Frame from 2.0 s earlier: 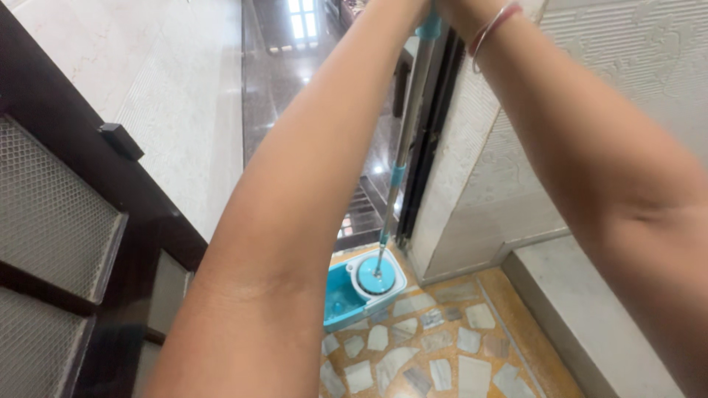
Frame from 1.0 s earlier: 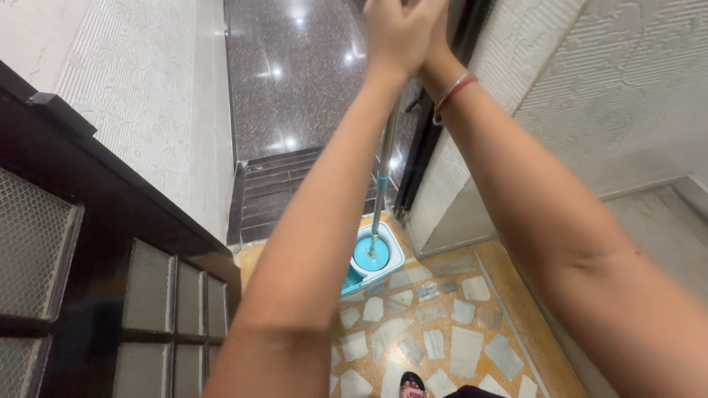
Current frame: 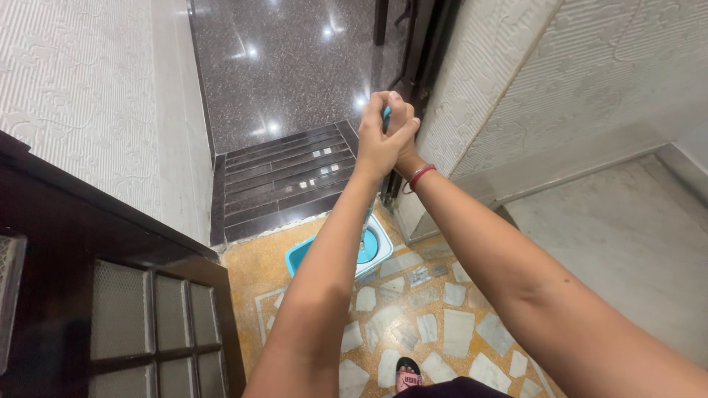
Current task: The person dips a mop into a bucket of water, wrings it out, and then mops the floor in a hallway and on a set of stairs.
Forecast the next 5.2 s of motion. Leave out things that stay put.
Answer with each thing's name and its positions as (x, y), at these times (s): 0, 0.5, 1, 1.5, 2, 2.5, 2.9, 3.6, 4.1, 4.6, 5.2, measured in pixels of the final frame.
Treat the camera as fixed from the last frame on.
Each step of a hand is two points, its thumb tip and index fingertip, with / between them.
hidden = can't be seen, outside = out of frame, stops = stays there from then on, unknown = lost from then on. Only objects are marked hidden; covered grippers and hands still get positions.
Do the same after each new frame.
spin mop with turquoise head and steel handle: (373, 199) (373, 196) (363, 223) (371, 236) (366, 225) (369, 174) (368, 174) (376, 224) (358, 217) (358, 223) (352, 235)
left hand: (415, 121)/(395, 100) (396, 143)/(377, 116) (399, 121)/(369, 79) (412, 137)/(376, 73) (393, 167)/(371, 131) (409, 114)/(397, 82) (396, 114)/(378, 76) (357, 158)/(343, 102) (342, 172)/(354, 139) (339, 213)/(357, 180) (340, 228)/(353, 194)
right hand: (366, 116)/(384, 99) (357, 124)/(357, 133) (346, 87)/(351, 105) (356, 88)/(352, 102) (349, 148)/(357, 169) (367, 86)/(376, 115) (353, 87)/(359, 114) (374, 43)/(395, 69) (333, 74)/(351, 95) (344, 146)/(354, 163) (345, 158)/(355, 174)

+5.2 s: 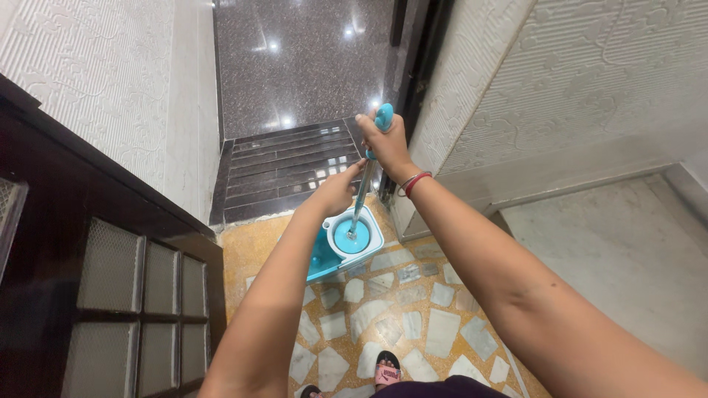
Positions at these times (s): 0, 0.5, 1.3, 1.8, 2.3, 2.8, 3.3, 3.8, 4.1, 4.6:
spin mop with turquoise head and steel handle: (362, 192) outside (336, 185) (370, 206) (389, 203) (509, 205) outside hidden hidden hidden
left hand: (350, 190)/(364, 158) outside (290, 204)/(291, 173) (313, 220)/(313, 189) (387, 212)/(387, 156) (511, 220)/(528, 145) outside unknown
right hand: (359, 117)/(368, 134) outside (302, 81)/(318, 100) (390, 107)/(398, 125) outside outside unknown

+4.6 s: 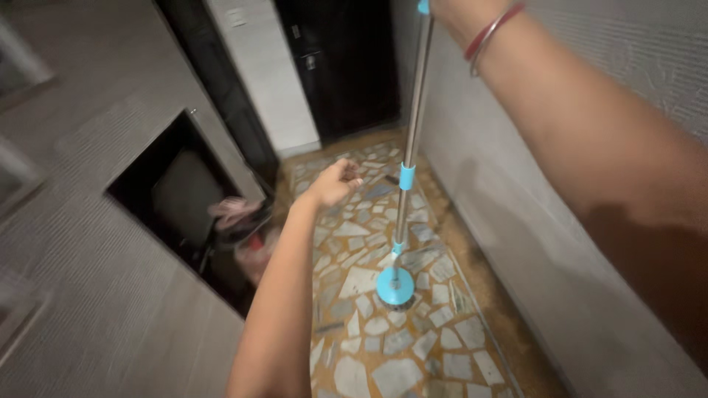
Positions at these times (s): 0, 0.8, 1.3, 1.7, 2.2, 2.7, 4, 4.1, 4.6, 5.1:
spin mop with turquoise head and steel handle: (407, 177) (410, 98) (372, 85) (347, 72) (332, 87) (328, 93) (336, 124) (336, 120) (332, 113) (339, 120)
left hand: (362, 185)/(358, 170) (364, 113)/(366, 106) (339, 100)/(343, 98) (332, 91)/(333, 89) (321, 101)/(319, 97) (331, 119)/(331, 118) (316, 129)/(317, 129) (317, 128)/(317, 129) (320, 134)/(321, 134) (318, 137)/(319, 137)
right hand: (416, 0)/(424, 9) outside outside/(389, 0) outside/(357, 3) (333, 75)/(335, 79) (339, 89)/(342, 93) (344, 132)/(346, 132) (344, 126)/(346, 127) (338, 117)/(340, 118) (346, 127)/(347, 129)

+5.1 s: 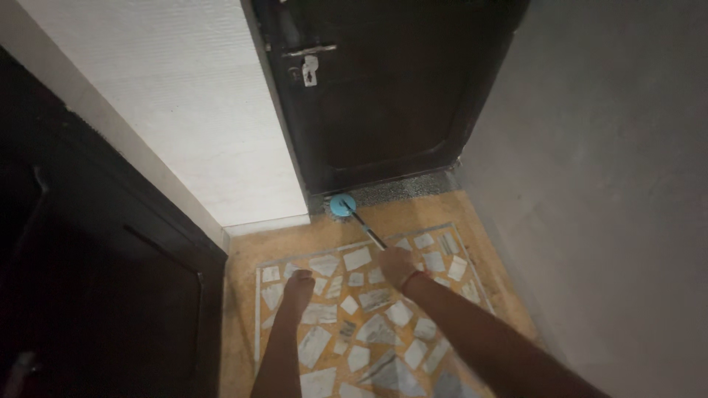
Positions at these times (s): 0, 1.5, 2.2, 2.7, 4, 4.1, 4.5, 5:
spin mop with turquoise head and steel handle: (366, 229) (407, 229) (532, 311) (500, 251) (510, 236) (530, 253) (581, 288) (527, 231)
left hand: (314, 277)/(315, 271) (369, 309)/(367, 303) (425, 315)/(422, 316) (421, 276)/(420, 276) (450, 310)/(446, 304) (457, 316)/(453, 309) (476, 304)/(474, 302) (483, 277)/(482, 275)
right hand: (387, 260)/(389, 261) (428, 252)/(427, 251) (574, 324)/(583, 326) (519, 269)/(520, 262) (531, 267)/(531, 256) (550, 272)/(550, 264) (624, 317)/(619, 312) (549, 267)/(547, 270)

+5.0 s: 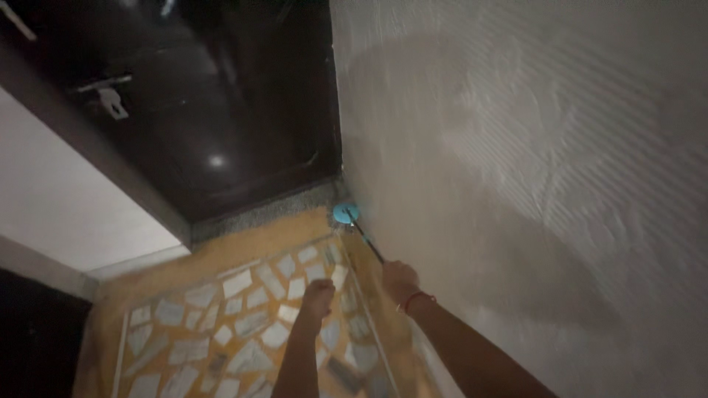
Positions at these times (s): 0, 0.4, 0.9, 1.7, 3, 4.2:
spin mop with turquoise head and steel handle: (367, 239) (344, 200) (345, 199) (328, 271) (177, 283) outside
left hand: (334, 290)/(335, 288) (312, 275)/(312, 272) (326, 260)/(325, 253) (315, 282)/(315, 283) (146, 392)/(146, 390) outside
right hand: (387, 270)/(390, 274) (361, 221)/(363, 227) (359, 221)/(361, 225) (356, 309)/(360, 303) (241, 287)/(235, 284) outside

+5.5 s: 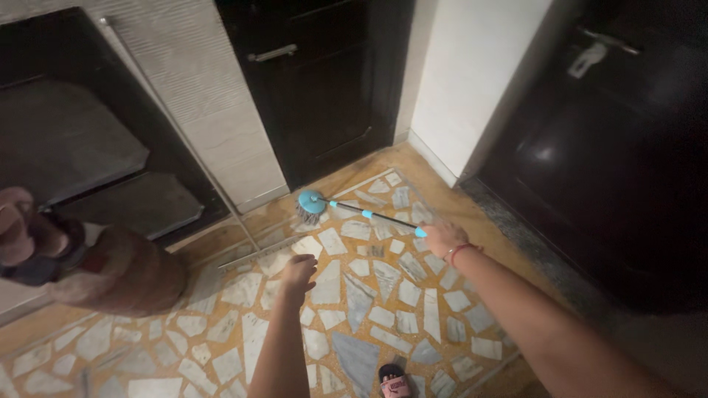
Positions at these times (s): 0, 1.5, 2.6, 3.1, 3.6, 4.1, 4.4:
spin mop with turquoise head and steel handle: (366, 213) (352, 220) (389, 232) (384, 185) (376, 171) (361, 192) (346, 204)
left hand: (314, 261)/(314, 256) (310, 264)/(310, 260) (313, 268)/(314, 264) (322, 232)/(323, 230) (303, 228)/(304, 227) (309, 232)/(311, 231) (288, 243)/(292, 240)
right hand: (422, 231)/(423, 233) (382, 269)/(384, 264) (424, 263)/(428, 264) (401, 220)/(402, 222) (384, 208)/(386, 207) (362, 229)/(366, 228) (339, 238)/(343, 239)

